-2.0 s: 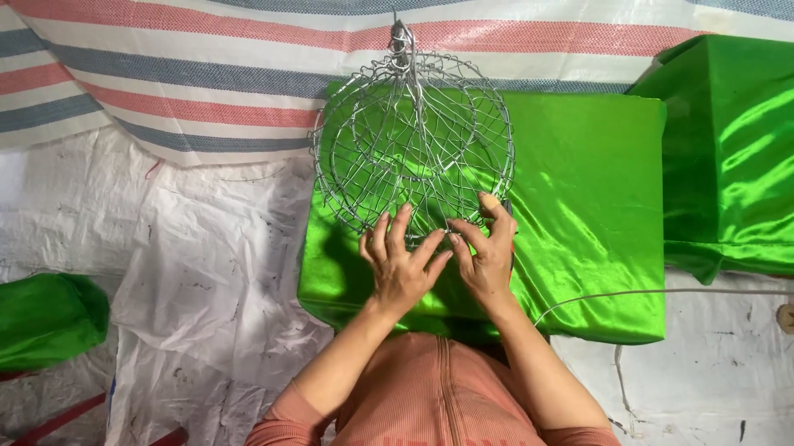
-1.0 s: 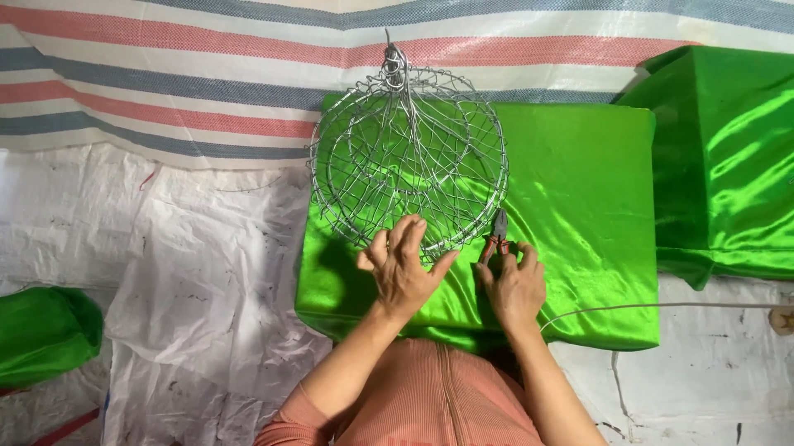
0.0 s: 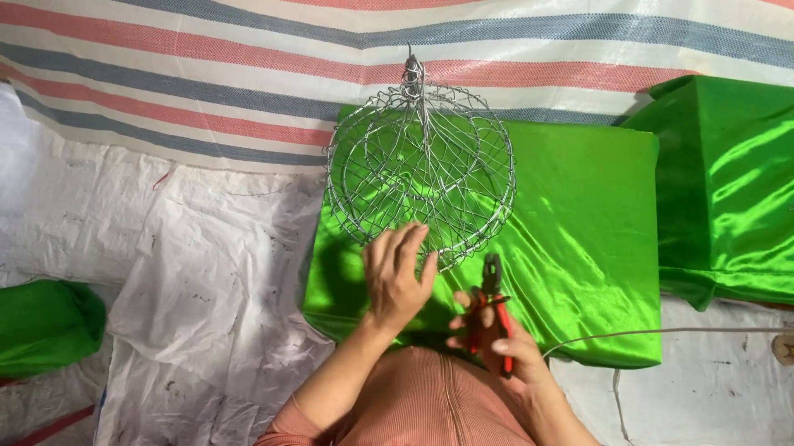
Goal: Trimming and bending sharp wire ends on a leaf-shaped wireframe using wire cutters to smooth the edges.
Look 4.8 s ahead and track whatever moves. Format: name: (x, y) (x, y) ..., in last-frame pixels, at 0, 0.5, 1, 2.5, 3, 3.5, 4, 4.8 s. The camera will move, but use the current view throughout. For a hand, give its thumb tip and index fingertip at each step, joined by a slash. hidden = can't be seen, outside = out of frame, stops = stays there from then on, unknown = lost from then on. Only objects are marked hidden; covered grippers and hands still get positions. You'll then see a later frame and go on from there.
leaf-shaped silver wireframe: (421, 171) (421, 171) (421, 169) (426, 169) (428, 172) (454, 170) (452, 171) (447, 172)
red-handled wire cutters: (491, 302) (447, 286) (447, 285) (461, 284) (472, 304) (502, 298) (464, 307) (464, 286)
left hand: (437, 249)/(422, 226) (450, 223)/(407, 173) (448, 220)/(410, 171) (456, 219)/(413, 186) (434, 205)/(406, 190) (439, 188)/(423, 162) (462, 225)/(415, 158) (422, 265)/(414, 251)
right hand: (492, 348)/(484, 327) (452, 335)/(449, 313) (442, 325)/(445, 318) (460, 323)/(463, 316) (477, 352)/(474, 338) (492, 346)/(500, 332) (458, 353)/(446, 318) (462, 325)/(461, 296)

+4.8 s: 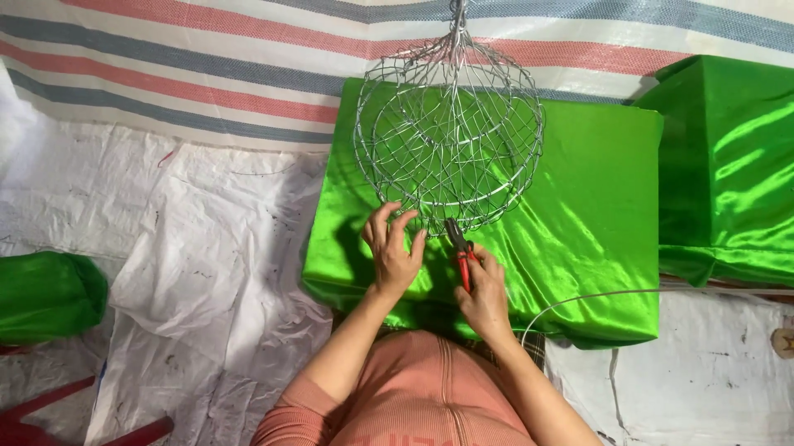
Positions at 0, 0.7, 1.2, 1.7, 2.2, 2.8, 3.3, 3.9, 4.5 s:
leaf-shaped silver wireframe: (449, 136) (448, 132) (444, 132) (445, 129) (450, 118) (451, 123) (452, 124) (445, 131) (445, 127)
red-handled wire cutters: (463, 253) (457, 262) (443, 275) (445, 264) (445, 239) (445, 239) (447, 239) (438, 248) (441, 261)
left hand: (421, 230)/(414, 214) (432, 248)/(436, 227) (427, 229)/(430, 214) (446, 217)/(452, 213) (451, 180)/(465, 170) (461, 189)/(460, 191) (463, 187)/(461, 191) (448, 199)/(447, 201) (455, 194)/(452, 196)
right hand: (459, 292)/(459, 265) (453, 300)/(455, 272) (438, 315)/(432, 290) (434, 306)/(430, 271) (432, 288)/(433, 253) (427, 279)/(432, 254) (425, 270)/(431, 260) (424, 277)/(420, 278) (425, 301)/(427, 281)

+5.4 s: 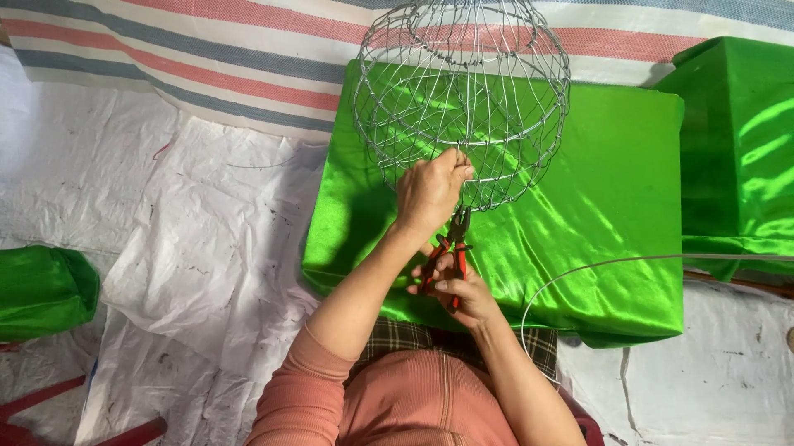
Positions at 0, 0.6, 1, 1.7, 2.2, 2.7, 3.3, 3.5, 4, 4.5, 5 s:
red-handled wire cutters: (453, 248) (452, 240) (451, 238) (449, 279) (462, 253) (486, 258) stops
left hand: (469, 167)/(465, 173) (472, 165)/(465, 173) (469, 167)/(463, 177) (452, 179)/(449, 184) (463, 164)/(458, 171) (463, 159)/(463, 166) (459, 171)/(460, 173) (461, 169)/(460, 170) (405, 220)/(390, 207) (420, 201)/(420, 199) (426, 210)/(424, 205)
right hand: (436, 290)/(441, 270) (432, 280)/(438, 267) (427, 271)/(430, 269) (434, 314)/(430, 292) (464, 279)/(474, 263) (456, 229)/(454, 214) (454, 217)/(452, 210) (449, 217)/(449, 215) (444, 219)/(445, 217) (449, 220)/(449, 214) (451, 223)/(451, 218)

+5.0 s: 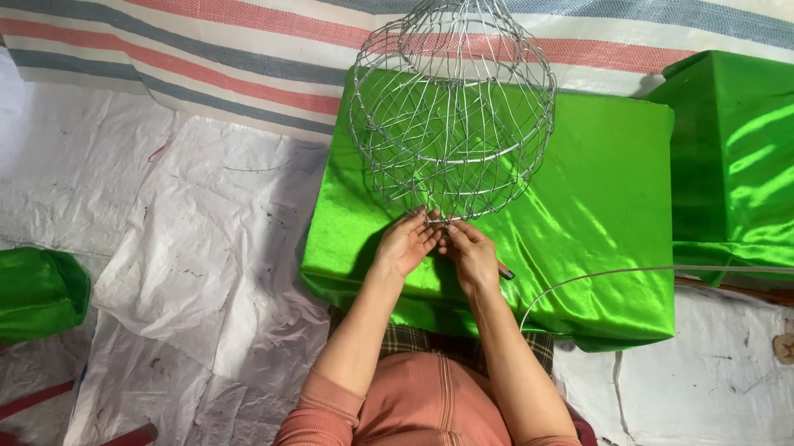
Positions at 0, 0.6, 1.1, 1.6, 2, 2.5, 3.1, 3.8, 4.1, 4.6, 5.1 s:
red-handled wire cutters: (489, 263) (489, 263) (489, 263) (489, 263) (489, 263) (489, 263) (489, 263) (476, 229) (476, 240) (502, 277) (493, 229)
left hand: (424, 214)/(422, 208) (430, 214)/(430, 209) (426, 210)/(423, 205) (428, 218)/(425, 213) (424, 222)/(422, 217) (423, 226)/(423, 220) (424, 238)/(398, 200) (462, 244)/(465, 214) (486, 250)/(476, 199) (472, 233)/(485, 184) (470, 241)/(482, 180)
right hand: (449, 226)/(449, 222) (453, 222)/(452, 216) (447, 221)/(445, 215) (434, 227)/(437, 215) (427, 230)/(437, 231) (483, 231)/(482, 225) (469, 217)/(467, 215) (474, 261)/(485, 250) (472, 265)/(477, 257) (498, 316)/(479, 297) (487, 277)/(473, 265)

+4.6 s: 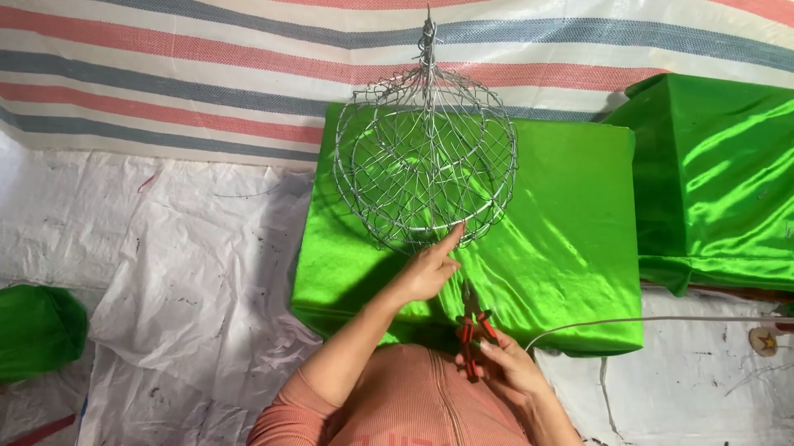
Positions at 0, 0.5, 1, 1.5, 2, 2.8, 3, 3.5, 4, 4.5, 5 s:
red-handled wire cutters: (474, 321) (464, 280) (460, 277) (458, 277) (460, 276) (460, 279) (460, 278) (459, 291) (454, 295) (448, 293) (437, 281)
left hand: (450, 270)/(460, 223) (449, 277)/(457, 220) (465, 270)/(456, 220) (467, 271)/(458, 223) (470, 271)/(457, 222) (471, 270)/(458, 226) (470, 269)/(456, 221) (422, 246)/(420, 230) (434, 235)/(429, 215) (440, 237)/(427, 228) (438, 235)/(427, 227)
right hand: (479, 346)/(462, 325) (467, 309)/(454, 296) (457, 321)/(455, 304) (453, 323)/(451, 304) (454, 322)/(457, 307) (450, 315)/(458, 305) (452, 315)/(457, 301) (448, 342)/(447, 319) (445, 349)/(441, 327) (446, 347)/(442, 321) (433, 334)/(430, 305)

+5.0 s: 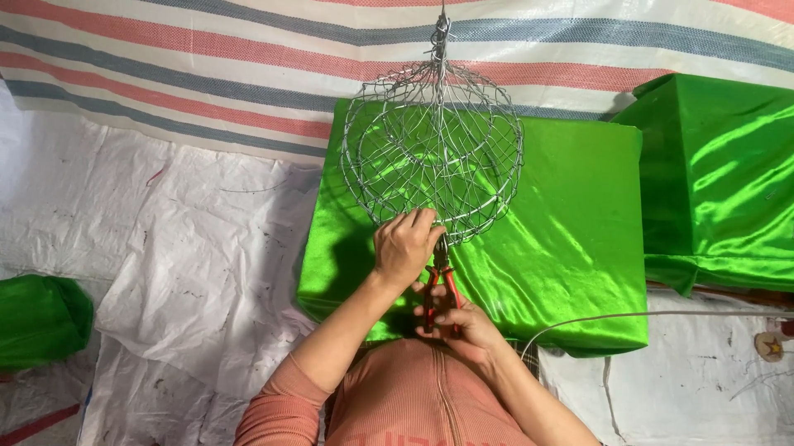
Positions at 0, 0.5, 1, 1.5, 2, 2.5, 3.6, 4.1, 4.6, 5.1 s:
red-handled wire cutters: (442, 271) (444, 267) (441, 267) (455, 286) (460, 265) (457, 259) (521, 266) (514, 243) (508, 244) (508, 244)
left hand: (445, 225)/(434, 216) (441, 233)/(432, 220) (441, 223)/(438, 220) (445, 227)/(436, 221) (442, 221)/(433, 206) (446, 223)/(434, 207) (424, 234)/(430, 209) (447, 291)/(431, 256) (440, 287)/(428, 249) (419, 271)/(400, 246)
right hand: (437, 324)/(435, 295) (439, 318)/(439, 297) (431, 312)/(436, 302) (440, 336)/(441, 310) (463, 290)/(460, 273) (458, 280)/(459, 270) (481, 286)/(507, 266) (497, 269)/(514, 253) (441, 250)/(459, 230) (439, 249)/(449, 233)

